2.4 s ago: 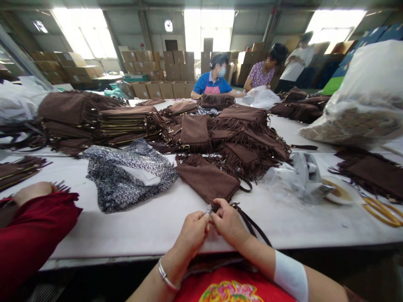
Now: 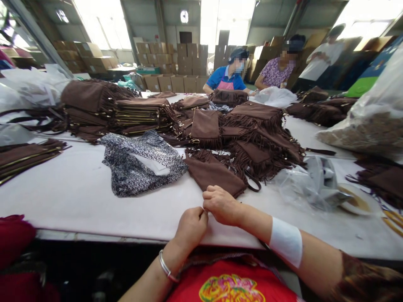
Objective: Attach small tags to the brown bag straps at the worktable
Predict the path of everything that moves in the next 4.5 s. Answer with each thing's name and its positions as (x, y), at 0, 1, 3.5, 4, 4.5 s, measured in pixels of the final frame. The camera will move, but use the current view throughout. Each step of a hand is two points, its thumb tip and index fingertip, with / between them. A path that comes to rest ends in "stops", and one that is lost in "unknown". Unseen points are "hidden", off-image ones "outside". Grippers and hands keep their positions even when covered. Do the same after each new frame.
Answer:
brown fringed pouch with wrist strap: (215, 175) (219, 180) hidden hidden (210, 165)
clear plastic strap sleeve: hidden hidden (151, 164) (153, 164) (209, 196)
right hand: (210, 211)/(211, 213) (244, 210)/(233, 207) (163, 168)/(163, 172) (166, 164)/(169, 168) (224, 200)/(220, 205)

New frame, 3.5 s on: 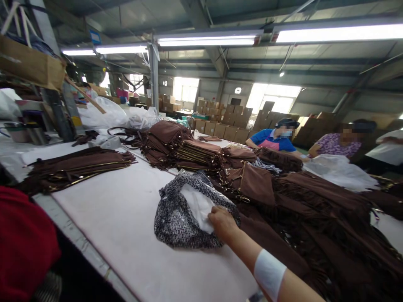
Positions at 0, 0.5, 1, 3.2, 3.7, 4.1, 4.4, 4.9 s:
brown fringed pouch with wrist strap: hidden hidden (283, 252) hidden hidden hidden (307, 268) (316, 277)
clear plastic strap sleeve: (201, 210) (205, 212) outside hidden hidden hidden outside outside
right hand: (213, 221)/(211, 225) (218, 218)/(219, 225) outside outside outside outside outside outside

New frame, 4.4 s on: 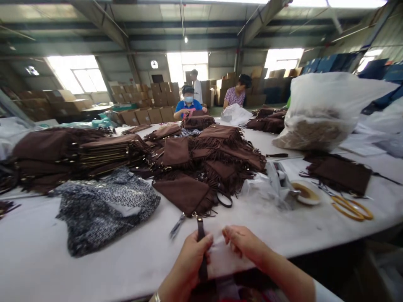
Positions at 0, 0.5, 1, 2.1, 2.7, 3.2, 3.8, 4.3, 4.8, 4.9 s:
clear plastic strap sleeve: (219, 250) (220, 264) (220, 270) (226, 272) (220, 271) (217, 266) (224, 265) (221, 268) (206, 263) (203, 264)
left hand: (216, 234)/(214, 236) (206, 259)/(208, 262) (207, 233)/(207, 236) (197, 220)/(201, 235) (202, 221)/(200, 227) (187, 219)/(190, 230) (192, 228)/(195, 235) (188, 232)/(191, 235) (188, 220)/(192, 223) (188, 221)/(190, 223)
right hand: (225, 226)/(229, 244) (214, 244)/(219, 252) (211, 252)/(215, 259) (212, 248)/(217, 256) (206, 244)/(214, 257) (201, 232)/(206, 239) (199, 225)/(202, 232) (199, 235)/(202, 239) (195, 241)/(197, 232) (197, 246)/(197, 234)

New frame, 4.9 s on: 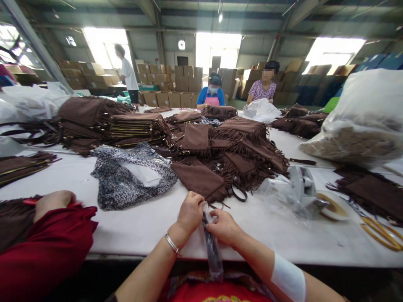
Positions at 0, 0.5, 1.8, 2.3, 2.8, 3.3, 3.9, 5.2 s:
clear plastic strap sleeve: (212, 244) (193, 254) (187, 246) (187, 254) (192, 251) (195, 255) (199, 246) (195, 236)
left hand: (203, 203)/(203, 205) (204, 219)/(201, 226) (200, 216)/(206, 226) (198, 225)/(198, 228) (210, 223)/(204, 225) (211, 232)/(205, 230) (211, 232)/(208, 229) (203, 230)/(202, 234)
right hand: (208, 227)/(208, 217) (207, 227)/(203, 219) (209, 210)/(207, 209) (207, 212)/(205, 213) (208, 217)/(201, 215) (211, 209)/(208, 210) (201, 206)/(207, 214) (216, 205)/(209, 198)

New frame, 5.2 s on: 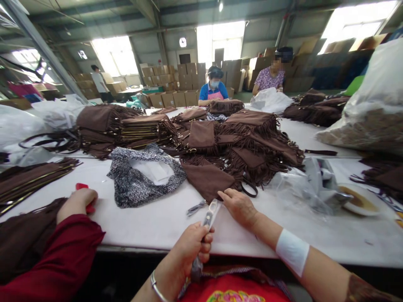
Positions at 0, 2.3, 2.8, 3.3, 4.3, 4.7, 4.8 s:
clear plastic strap sleeve: (205, 231) hidden hidden (207, 212) (216, 218) stops

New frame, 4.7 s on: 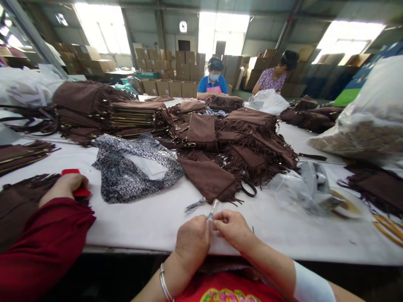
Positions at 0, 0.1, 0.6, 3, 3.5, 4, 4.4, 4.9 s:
brown fringed pouch with wrist strap: (210, 178) (211, 178) (209, 180) (232, 96) stops
clear plastic strap sleeve: (211, 218) (211, 218) (197, 238) (220, 107) (220, 107) (220, 107) hidden hidden
brown fringed pouch with wrist strap: (201, 129) (201, 129) (201, 129) hidden (201, 136) (205, 149) (208, 162) (210, 171)
right hand: (215, 224)/(213, 222) (214, 222)/(215, 219) (212, 217)/(217, 217) unknown

